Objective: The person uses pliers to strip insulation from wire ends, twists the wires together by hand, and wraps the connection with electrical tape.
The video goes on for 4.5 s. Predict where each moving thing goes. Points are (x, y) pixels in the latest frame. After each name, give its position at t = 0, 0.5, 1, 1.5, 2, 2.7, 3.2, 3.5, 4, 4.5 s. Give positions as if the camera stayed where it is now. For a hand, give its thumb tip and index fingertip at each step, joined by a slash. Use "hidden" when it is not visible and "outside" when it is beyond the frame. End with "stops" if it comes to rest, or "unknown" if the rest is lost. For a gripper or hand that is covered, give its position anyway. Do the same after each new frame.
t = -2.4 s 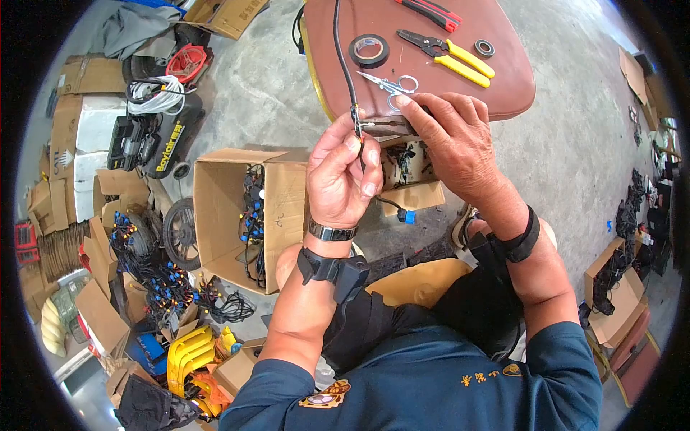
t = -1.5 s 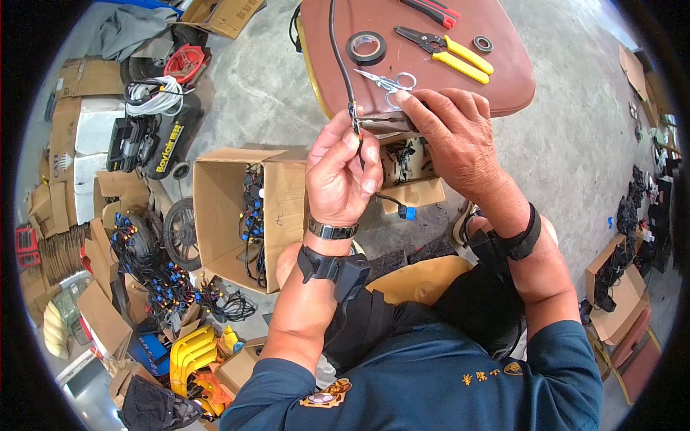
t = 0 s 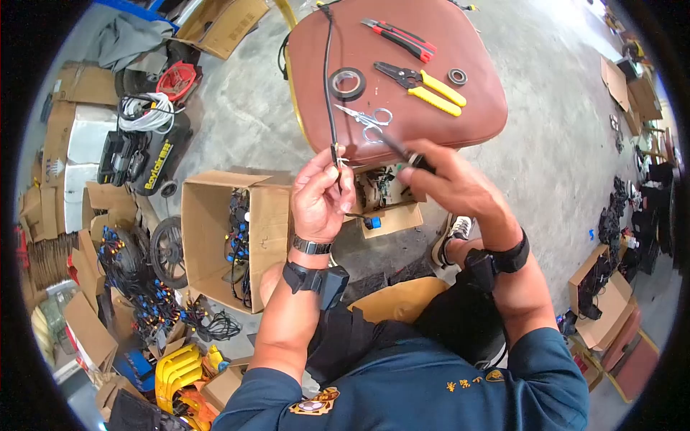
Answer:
black cable with blue connector: (334, 145) (341, 151) (349, 154) (348, 155) (347, 153) (357, 155) (351, 158) stops
grey-black needle-nose pliers: (413, 158) (393, 107) (404, 107) stops
left hand: (330, 169)/(343, 148) (329, 170)/(347, 164) (340, 173)/(350, 169) (340, 169)/(350, 171) (350, 175)/(358, 176) (359, 177)/(370, 172) (353, 176)/(365, 169) (353, 171)/(362, 164) stops
right hand: (407, 177)/(403, 158) (395, 118)/(395, 96) (345, 136)/(347, 144) (342, 134)/(344, 135) (337, 146)/(345, 146) (347, 139)/(354, 142) (359, 143)/(361, 145) (371, 180)/(376, 176) stops

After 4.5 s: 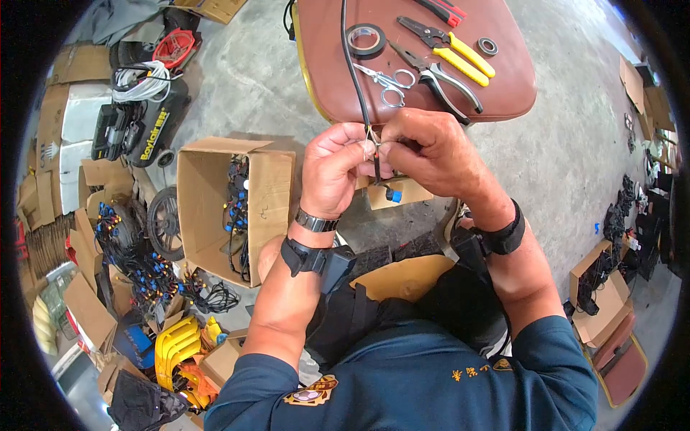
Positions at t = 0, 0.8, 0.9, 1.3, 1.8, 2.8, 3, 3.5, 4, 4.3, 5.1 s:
black cable with blue connector: (367, 123) (378, 126) (378, 126) (379, 132) (381, 137) (372, 123) (377, 125) (364, 119) (355, 109) (350, 109) (355, 111)
grey-black needle-nose pliers: (432, 71) (432, 71) (432, 71) (432, 71) (432, 71) (432, 71) (432, 71) (433, 74) (468, 85) (411, 146) (387, 164)
left hand: (368, 142)/(377, 134) (380, 153)/(382, 140) (382, 153)/(384, 141) (387, 159)/(388, 146) (389, 158)/(389, 151) (370, 140)/(381, 134) (377, 144)/(384, 135) (363, 139)/(369, 122) (351, 132)/(348, 110) (348, 133)/(342, 109) (354, 135)/(348, 116)
right hand: (392, 146)/(395, 147) (395, 120)/(393, 129) (392, 114)/(389, 125) (373, 115)/(376, 128) (373, 120)/(383, 128) (395, 144)/(394, 150) (398, 143)/(398, 150) (446, 114)/(449, 86) (468, 115)/(442, 83) (397, 169)/(391, 161) (378, 187)/(369, 171)

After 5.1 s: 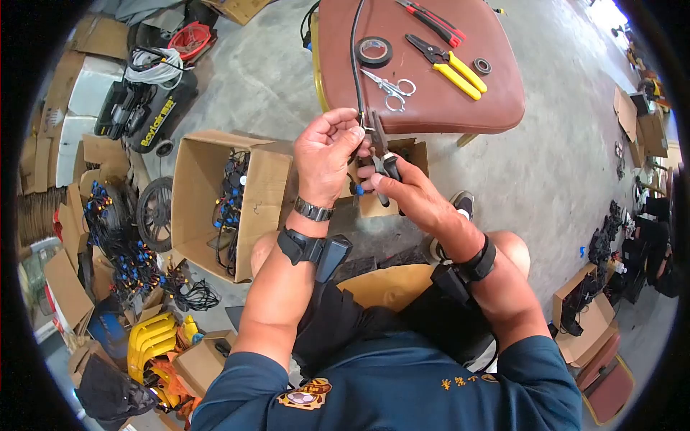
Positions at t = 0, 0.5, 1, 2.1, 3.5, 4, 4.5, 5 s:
black cable with blue connector: (361, 109) (358, 111) (365, 115) (362, 109) (352, 126) (345, 124) (356, 130) (340, 122)
grey-black needle-nose pliers: (385, 159) (381, 161) (383, 159) (389, 153) (400, 141) (363, 184) (370, 184) (393, 155)
left hand: (358, 129)/(354, 112) (356, 128)/(354, 114) (360, 131)/(358, 116) (358, 132)/(359, 116) (347, 148)/(346, 126) (341, 145)/(341, 123) (357, 156)/(353, 139) (334, 152)/(338, 136)
right hand: (375, 178)/(367, 166) (373, 178)/(362, 169) (374, 173)/(370, 173) (382, 167)/(372, 160) (393, 154)/(386, 149) (345, 205)/(349, 193) (349, 203)/(356, 192) (395, 171)/(396, 131)

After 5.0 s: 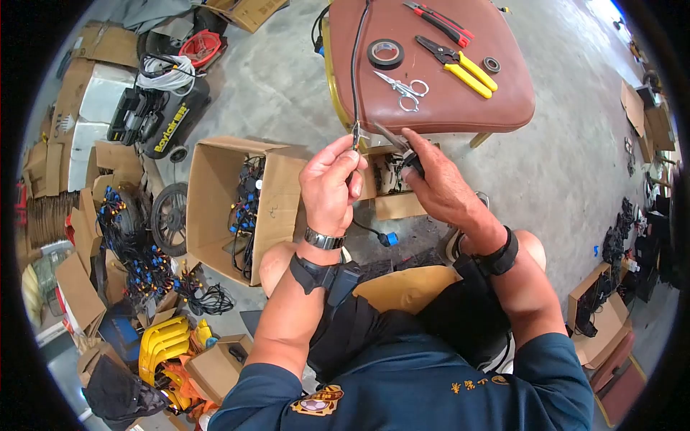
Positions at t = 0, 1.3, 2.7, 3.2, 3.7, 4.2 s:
black cable with blue connector: (356, 123) (356, 112) (363, 110) stops
grey-black needle-nose pliers: (409, 154) (400, 149) (401, 148) (406, 142) stops
left hand: (351, 152)/(354, 136) (354, 144)/(357, 123) (369, 134)/(369, 114) (372, 131)/(371, 113) (368, 131)/(370, 118) (369, 131)/(372, 119)
right hand: (411, 170)/(411, 130) (405, 164)/(404, 130) (403, 166)/(405, 143) (405, 163)/(409, 147) (399, 161)/(410, 153) (400, 158)/(408, 164)

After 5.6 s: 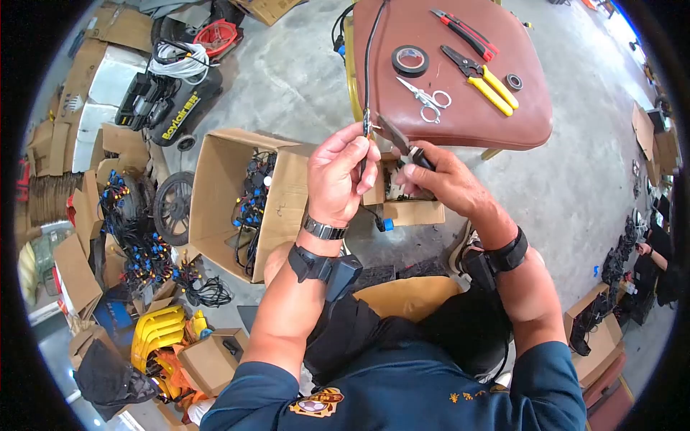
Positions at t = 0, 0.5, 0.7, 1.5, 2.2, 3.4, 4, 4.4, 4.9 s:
black cable with blue connector: (367, 111) (363, 110) (360, 108) (362, 108) (369, 111) (383, 118) (356, 114) stops
grey-black needle-nose pliers: (413, 154) (407, 142) (399, 154) (399, 154) (407, 109) (409, 101) (394, 153) (382, 156) (379, 154)
left hand: (358, 139)/(368, 124) (355, 138)/(360, 117) (352, 135)/(356, 114) (355, 135)/(359, 114) (358, 138)/(367, 118) (373, 142)/(385, 123) (345, 139)/(350, 116) (339, 139)/(343, 109) (336, 141)/(340, 112)
right hand: (406, 166)/(399, 160) (397, 157)/(392, 140) (390, 170)/(388, 149) (390, 169)/(392, 145) (381, 134)/(388, 101) (393, 127)/(393, 118) (389, 168)/(379, 134) (375, 170)/(371, 141) (373, 168)/(365, 139)

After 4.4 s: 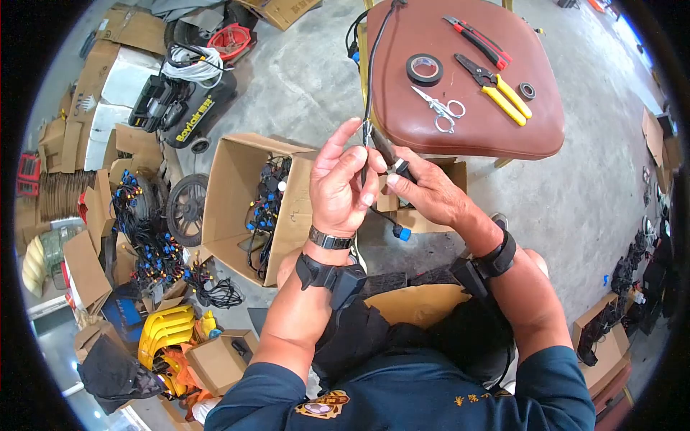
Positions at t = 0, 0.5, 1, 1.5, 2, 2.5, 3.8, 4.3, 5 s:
black cable with blue connector: (367, 122) (365, 123) (361, 121) (352, 118) (362, 119) stops
grey-black needle-nose pliers: (397, 166) (393, 164) (395, 160) (414, 151) (417, 160) (397, 166) (393, 157) (391, 159) (390, 165)
left hand: (355, 149)/(358, 120) (351, 151)/(355, 122) (348, 149)/(353, 122) (341, 149)/(343, 119) (348, 151)/(352, 123) stops
right hand: (390, 180)/(385, 151) (387, 178)/(380, 149) (389, 172)/(382, 145) (405, 156)/(398, 155) (401, 178)/(398, 176) (394, 183)/(392, 165) (388, 172)/(382, 150) (386, 174)/(385, 154) (381, 178)/(385, 165)

